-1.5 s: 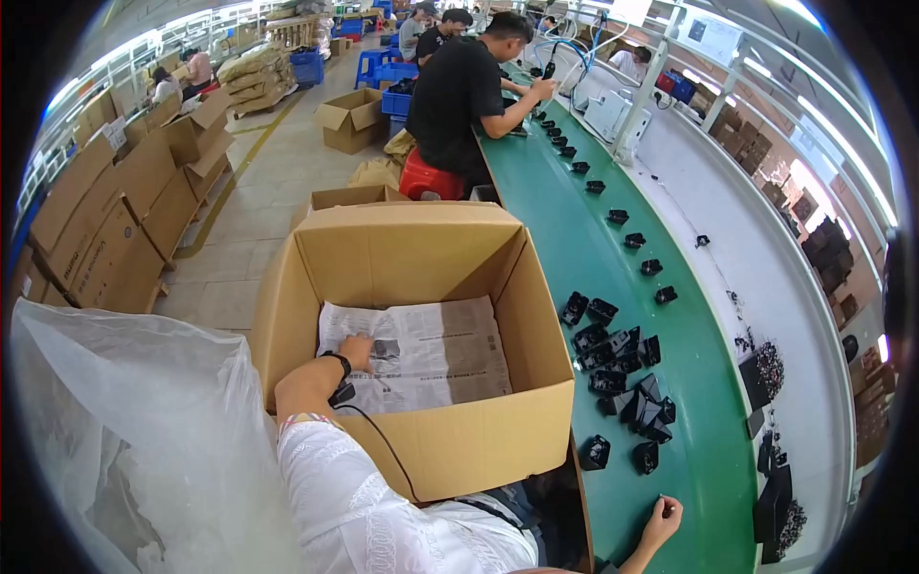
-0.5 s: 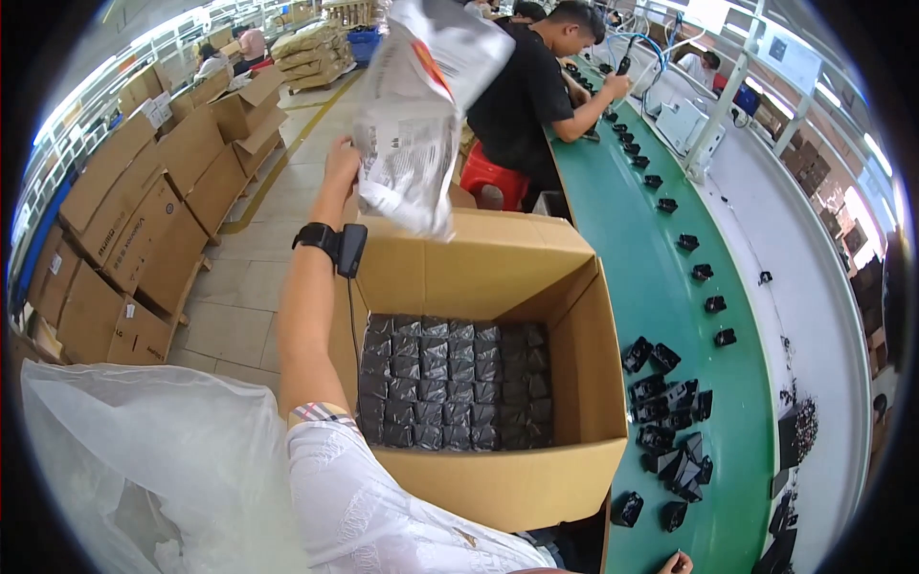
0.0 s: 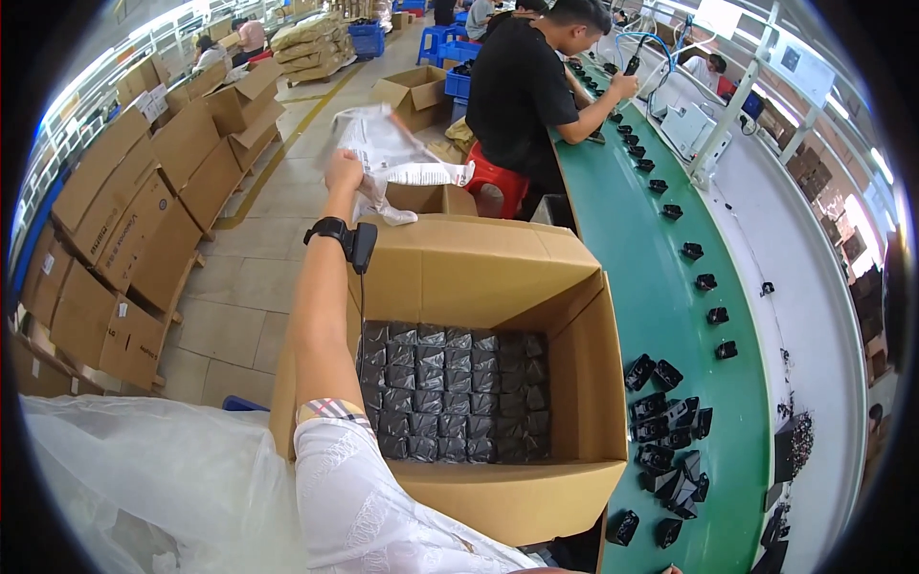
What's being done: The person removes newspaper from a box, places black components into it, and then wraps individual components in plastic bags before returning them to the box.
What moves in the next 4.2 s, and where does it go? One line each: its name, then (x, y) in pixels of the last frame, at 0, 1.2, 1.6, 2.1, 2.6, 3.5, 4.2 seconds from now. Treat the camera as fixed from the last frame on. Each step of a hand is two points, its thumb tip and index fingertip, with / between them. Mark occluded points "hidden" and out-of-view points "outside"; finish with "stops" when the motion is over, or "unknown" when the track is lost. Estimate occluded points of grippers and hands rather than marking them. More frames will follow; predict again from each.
newspaper sheet: (391, 158) (410, 192) (419, 187) (412, 190) (405, 182) stops
left hand: (355, 163)/(352, 155) (397, 163)/(402, 156) (391, 155)/(380, 150) (388, 166)/(373, 164) (505, 213)/(508, 200) (545, 500)/(545, 463) (533, 512)/(531, 476)
right hand: (668, 568)/(672, 570) outside outside (669, 569)/(673, 571) (669, 568)/(675, 567) outside outside

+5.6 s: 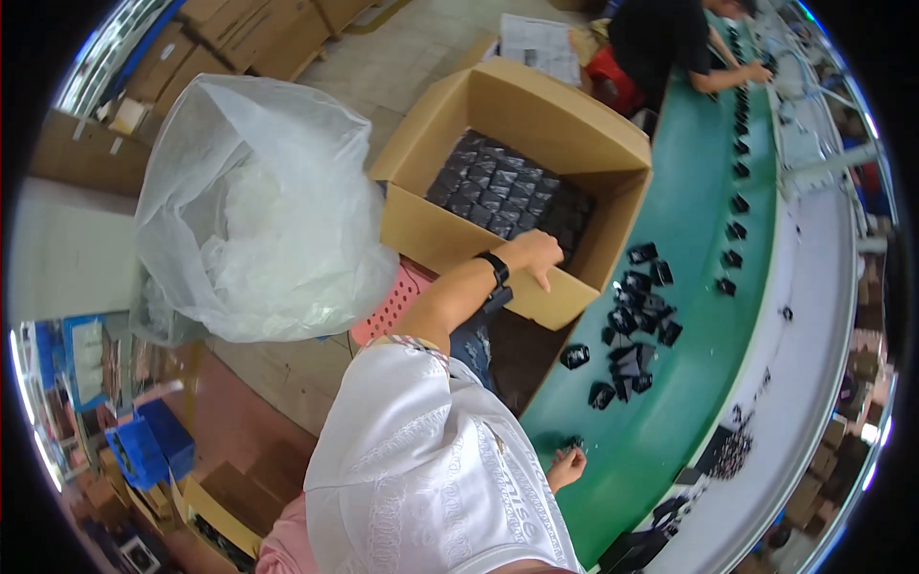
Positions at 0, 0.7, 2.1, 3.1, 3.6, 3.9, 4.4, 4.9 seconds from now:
left hand: (545, 290)/(545, 263) (434, 339)/(439, 325) (365, 389)/(367, 386) (319, 428)/(322, 424) (277, 425)/(283, 423) (246, 407)/(251, 409) (182, 304)/(187, 307) (184, 202)/(186, 201)
right hand: (573, 451)/(573, 451) (524, 446)/(509, 445) (522, 444)/(509, 448) (464, 427)/(463, 431) (323, 361)/(326, 365) (279, 326)/(285, 327) (233, 269)/(236, 271) (260, 202)/(262, 210)

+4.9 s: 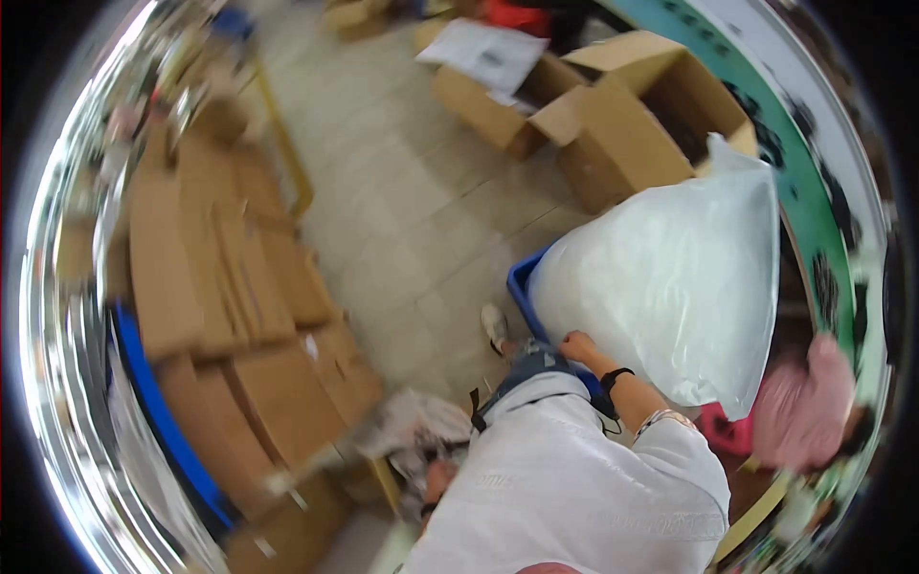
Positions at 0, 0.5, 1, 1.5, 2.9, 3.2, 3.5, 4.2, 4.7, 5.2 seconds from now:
bunch of clear plastic bags: hidden hidden hidden hidden hidden hidden hidden (584, 144) (585, 138) (608, 139)
small clear plastic bag: hidden hidden hidden hidden hidden hidden hidden (605, 168) (601, 168) (622, 160)
left hand: (453, 467)/(451, 465) (365, 264)/(369, 270) (432, 149)/(431, 155) (653, 79)/(654, 80) (583, 147)/(578, 144) (588, 147)/(582, 144) (582, 150)/(576, 150) (585, 148)/(580, 150) (588, 148)/(585, 145) (602, 134)/(600, 134)
right hand: (558, 343)/(564, 346) (520, 257)/(519, 264) (572, 166)/(570, 168) (675, 114)/(673, 119) (610, 188)/(608, 190) (610, 188)/(610, 195) (607, 183)/(609, 191) (603, 168)/(605, 179) (596, 168)/(601, 178) (626, 162)/(624, 167)

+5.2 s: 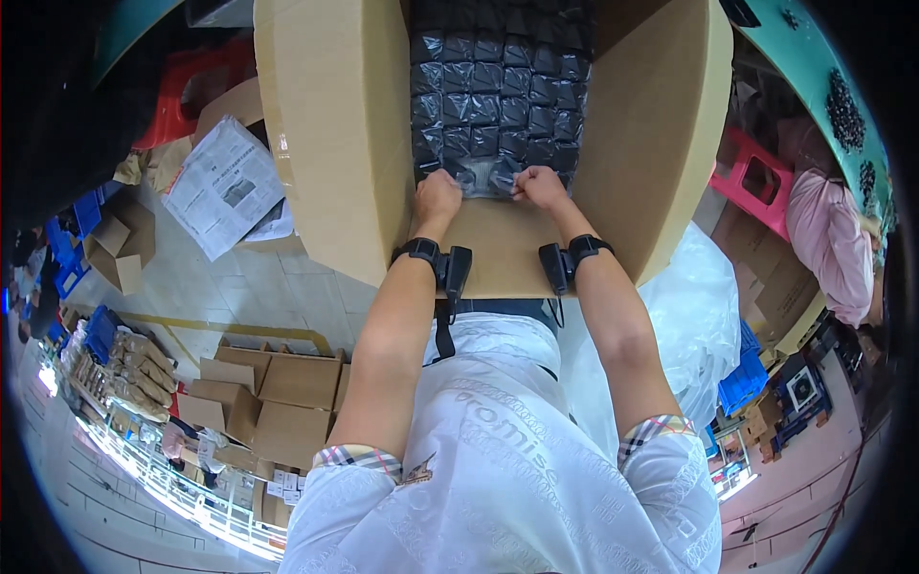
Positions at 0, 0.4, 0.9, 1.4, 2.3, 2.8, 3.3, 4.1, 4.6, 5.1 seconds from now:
bunch of clear plastic bags: (462, 178) (460, 217) (455, 171) (442, 251) (447, 262) (450, 262) (449, 264) (453, 261) (461, 246) (461, 249)
small clear plastic bag: hidden hidden hidden hidden (423, 178) (425, 176) (421, 178) (422, 195) (479, 239) hidden
left hand: (451, 184)/(449, 184) (477, 181)/(463, 183) (448, 172)/(440, 175) (462, 241)/(452, 240) (458, 247)/(452, 250) (461, 248)/(453, 253) (461, 252)/(453, 256) (465, 249)/(456, 252) (466, 249)/(459, 239) (453, 241)/(446, 236)
right hand: (510, 179)/(513, 189) (505, 185)/(504, 195) (519, 198)/(531, 200) (517, 188)/(521, 190) (492, 190)/(496, 188) (443, 184)/(445, 184) (440, 186)/(447, 181) (455, 206)/(452, 210) (481, 247)/(479, 253) (523, 193)/(522, 187)

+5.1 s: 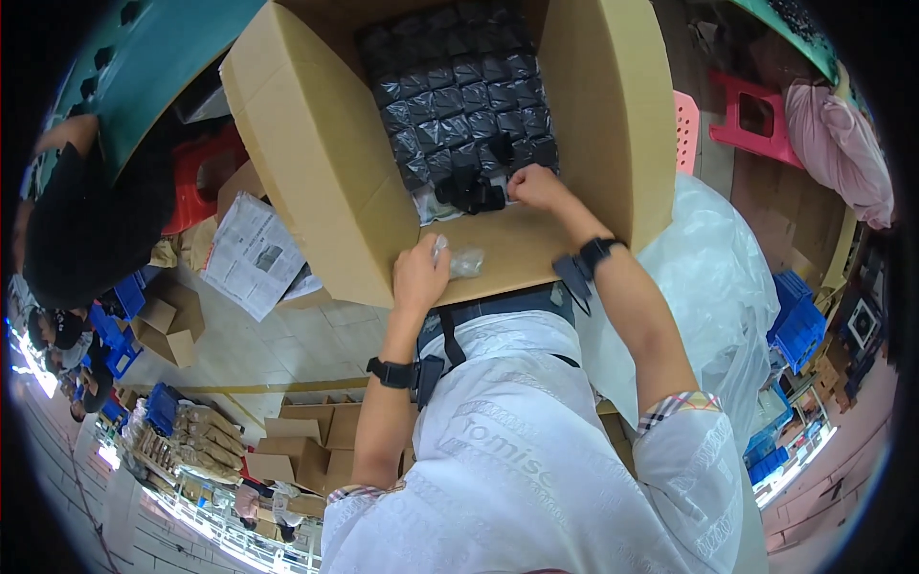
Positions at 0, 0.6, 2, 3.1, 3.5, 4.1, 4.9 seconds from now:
bunch of clear plastic bags: (457, 260) (440, 271) (448, 269) (460, 270) (460, 275) (454, 274) (453, 271)
small clear plastic bag: (536, 179) (539, 178) (516, 176) hidden hidden hidden hidden
left hand: (447, 254)/(441, 251) (442, 276)/(436, 269) (447, 277)/(440, 266) (454, 267)/(449, 258) stops
right hand: (510, 195)/(508, 190) (518, 199)/(528, 190) (534, 184)/(537, 180) (531, 164)/(531, 164) (536, 166)/(536, 166) (524, 157)/(526, 162) (537, 176)/(536, 173)

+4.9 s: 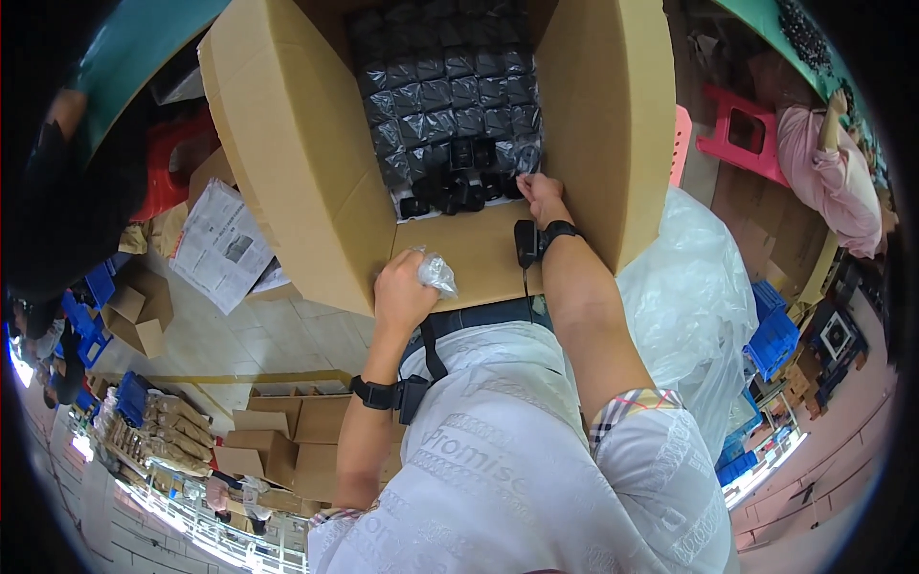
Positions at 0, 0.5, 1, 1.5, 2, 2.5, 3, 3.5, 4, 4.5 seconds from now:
bunch of clear plastic bags: (435, 274) (438, 275) (442, 269) (466, 269) (439, 292) (445, 287) (449, 275) stops
small clear plastic bag: (527, 159) (521, 161) (509, 156) (408, 250) hidden hidden hidden hidden hidden hidden
left hand: (433, 271)/(425, 268) (429, 275)/(425, 266) (429, 275)/(426, 263) (461, 272)/(457, 244) (443, 287)/(437, 272) (443, 279)/(434, 266) stops
right hand: (525, 177)/(524, 174) (507, 174)/(512, 170) (532, 159)/(530, 158) (478, 246)/(476, 238) (483, 170)/(490, 169) (492, 173)/(495, 176) (448, 205)/(447, 207) (477, 170)/(483, 167) (468, 167)/(477, 168) (457, 151)/(473, 152)

